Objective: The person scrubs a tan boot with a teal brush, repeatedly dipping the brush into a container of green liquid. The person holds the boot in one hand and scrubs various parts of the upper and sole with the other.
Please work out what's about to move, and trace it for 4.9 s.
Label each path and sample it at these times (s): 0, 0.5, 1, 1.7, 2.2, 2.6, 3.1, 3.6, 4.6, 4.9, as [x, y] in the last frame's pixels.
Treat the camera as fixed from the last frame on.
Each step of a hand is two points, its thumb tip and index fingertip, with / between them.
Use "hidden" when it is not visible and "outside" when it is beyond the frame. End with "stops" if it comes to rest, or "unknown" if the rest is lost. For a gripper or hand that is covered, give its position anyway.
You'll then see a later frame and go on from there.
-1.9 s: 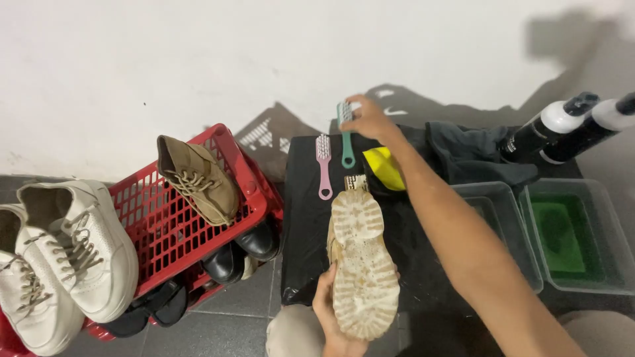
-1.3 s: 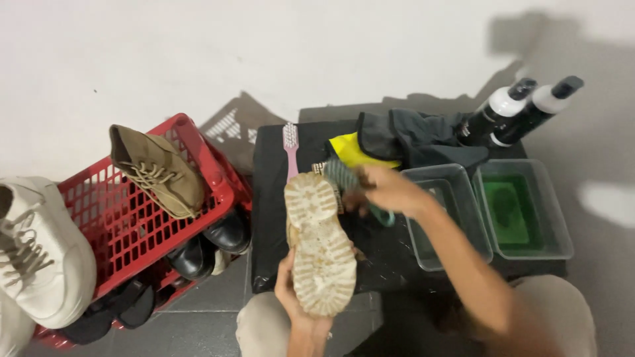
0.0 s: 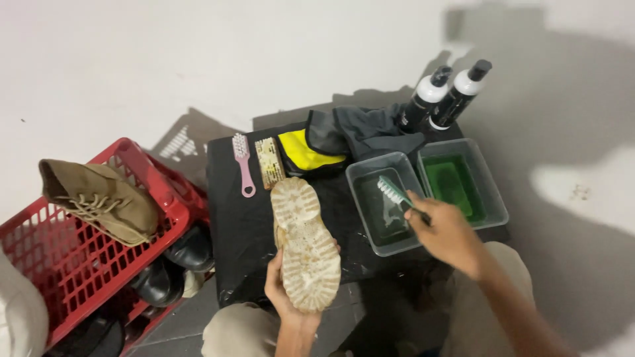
tan boot: [305, 244] [333, 243] [336, 244] [320, 233] [320, 233] [319, 230] [324, 229] [317, 229] [328, 237] [323, 236]
teal brush: [402, 200] [376, 202] [376, 199] [375, 199] [375, 201] [376, 202] [377, 201] [379, 203] [362, 195] [346, 207]
left hand: [279, 251]/[302, 226] [307, 248]/[327, 232] [312, 247]/[328, 236] [325, 251]/[311, 229] [334, 251]/[310, 228] [342, 250]/[310, 219] [347, 255]/[308, 219] [339, 256]/[273, 237] [346, 254]/[328, 230] [341, 248]/[329, 227]
right hand: [409, 214]/[406, 192] [385, 232]/[379, 197] [403, 233]/[383, 200] [393, 225]/[381, 208] [390, 228]/[382, 205] [392, 227]/[384, 205] [393, 225]/[386, 202] [393, 225]/[390, 205] [380, 201]/[368, 198] [357, 203]/[351, 212]

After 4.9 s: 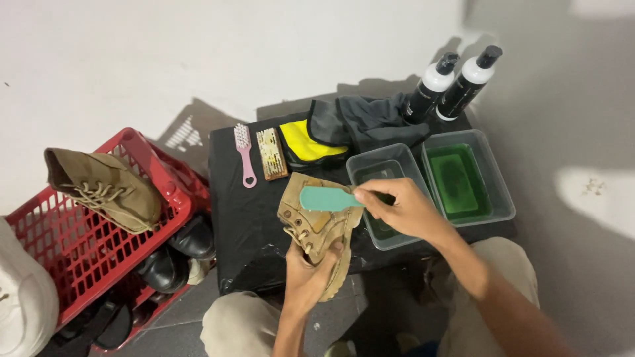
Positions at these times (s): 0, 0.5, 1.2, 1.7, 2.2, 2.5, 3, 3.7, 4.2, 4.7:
tan boot: [321, 227] [324, 232] [326, 226] [325, 228] [324, 229] [326, 229] [326, 229] [331, 233] [325, 227] [334, 222]
teal brush: [345, 199] [346, 212] [349, 197] [342, 209] [343, 209] [343, 204] [343, 207] [341, 221] [348, 196] [352, 211]
left hand: [339, 240]/[329, 219] [340, 246]/[334, 227] [340, 244]/[334, 225] [339, 245]/[336, 225] [339, 241]/[332, 219] [342, 241]/[337, 222] [339, 247]/[333, 228] [353, 246]/[343, 229] [346, 244]/[332, 225] [350, 238]/[335, 218]
right hand: [356, 196]/[350, 205] [356, 221]/[363, 227] [360, 202]/[361, 214] [352, 216]/[357, 228] [351, 212]/[375, 226] [353, 211]/[352, 220] [352, 210]/[366, 228] [351, 227]/[360, 240] [361, 207]/[367, 221] [366, 227]/[364, 234]

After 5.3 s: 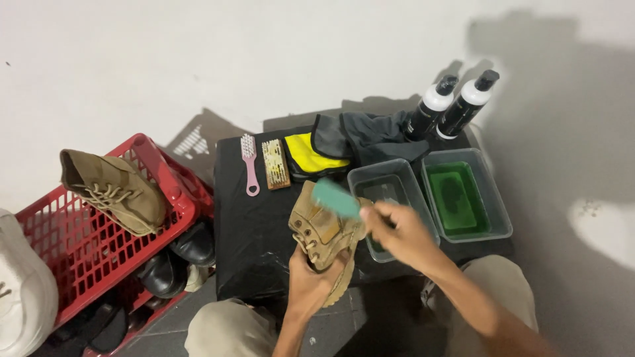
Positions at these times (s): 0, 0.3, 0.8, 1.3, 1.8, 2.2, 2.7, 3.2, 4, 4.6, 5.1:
tan boot: [328, 234] [334, 236] [333, 239] [333, 248] [315, 236] [308, 236] [309, 236] [314, 235] [331, 234] [335, 235] [336, 237]
teal brush: [351, 206] [349, 206] [346, 213] [344, 230] [408, 200] [385, 213] [381, 209] [400, 198] [370, 219] [377, 214] [357, 244]
left hand: [345, 251]/[336, 231] [350, 253]/[337, 231] [351, 257]/[339, 234] [349, 265]/[338, 243] [332, 251]/[325, 240] [329, 249]/[315, 230] [329, 251]/[316, 233] [334, 256]/[321, 238] [349, 265]/[335, 235] [354, 266]/[335, 226] [353, 267]/[330, 224]
right hand: [366, 216]/[366, 233] [361, 218]/[358, 232] [358, 219]/[361, 237] [355, 232]/[374, 250] [418, 210]/[415, 217] [396, 220]/[389, 214] [392, 218]/[393, 232] [412, 209]/[413, 225] [383, 233]/[377, 222] [388, 227]/[386, 211] [368, 256]/[362, 238]

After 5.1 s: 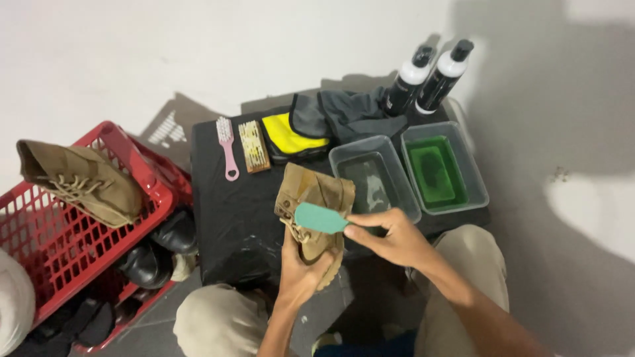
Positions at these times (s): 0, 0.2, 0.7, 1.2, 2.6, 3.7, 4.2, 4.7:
tan boot: [316, 216] [314, 218] [308, 217] [310, 220] [308, 219] [318, 224] [315, 221] [295, 216]
teal brush: [337, 222] [345, 196] [348, 190] [342, 205] [349, 203] [357, 195] [351, 195] [378, 175]
left hand: [333, 245]/[309, 204] [333, 250]/[313, 210] [329, 252]/[312, 211] [331, 252]/[305, 210] [326, 251]/[304, 212] [334, 262]/[314, 217] [331, 259]/[311, 217] [312, 247]/[290, 218]
right hand: [347, 233]/[342, 216] [355, 212]/[348, 200] [356, 201]/[355, 188] [356, 218]/[349, 204] [360, 214]/[353, 200] [366, 210]/[358, 190] [363, 211]/[354, 195] [388, 194]/[387, 176]

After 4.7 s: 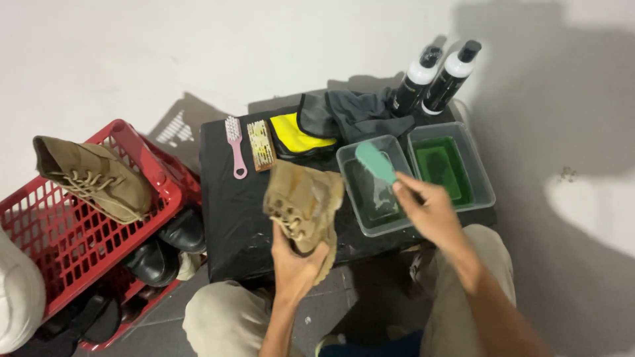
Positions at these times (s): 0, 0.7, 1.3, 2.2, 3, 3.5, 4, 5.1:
tan boot: [305, 211] [299, 212] [300, 213] [299, 215] [299, 213] [312, 214] [316, 214] [323, 218]
teal brush: [386, 172] [364, 185] [364, 187] [368, 176] [377, 180] [345, 196] [349, 188] [336, 213]
left hand: [321, 242]/[300, 213] [319, 239]/[297, 209] [321, 240]/[299, 209] [319, 242]/[297, 212] [315, 239]/[301, 219] [327, 242]/[313, 213] [335, 236]/[320, 207] [340, 241]/[324, 208]
right hand: [396, 190]/[395, 173] [377, 209]/[373, 184] [374, 210]/[373, 187] [375, 194]/[376, 172] [393, 185]/[376, 190] [354, 214]/[345, 197] [358, 206]/[352, 180] [348, 229]/[335, 210]

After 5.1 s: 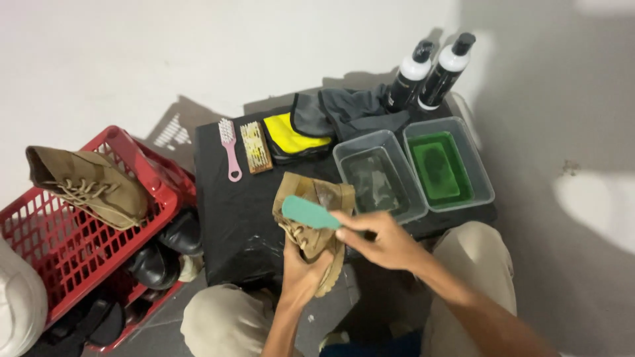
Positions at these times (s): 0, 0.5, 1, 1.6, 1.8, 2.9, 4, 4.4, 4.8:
tan boot: [315, 223] [313, 225] [312, 224] [313, 222] [306, 221] [303, 220] [303, 219] [303, 220] [308, 218]
teal brush: [326, 218] [320, 219] [323, 205] [337, 228] [335, 223] [334, 230] [342, 205] [335, 230] [340, 218]
right hand: [339, 234]/[325, 215] [333, 238]/[322, 213] [335, 226]/[330, 199] [351, 237]/[338, 224] [350, 234]/[336, 222] [347, 240]/[334, 222] [354, 218]/[347, 201] [349, 235]/[340, 216] [351, 229]/[341, 211]

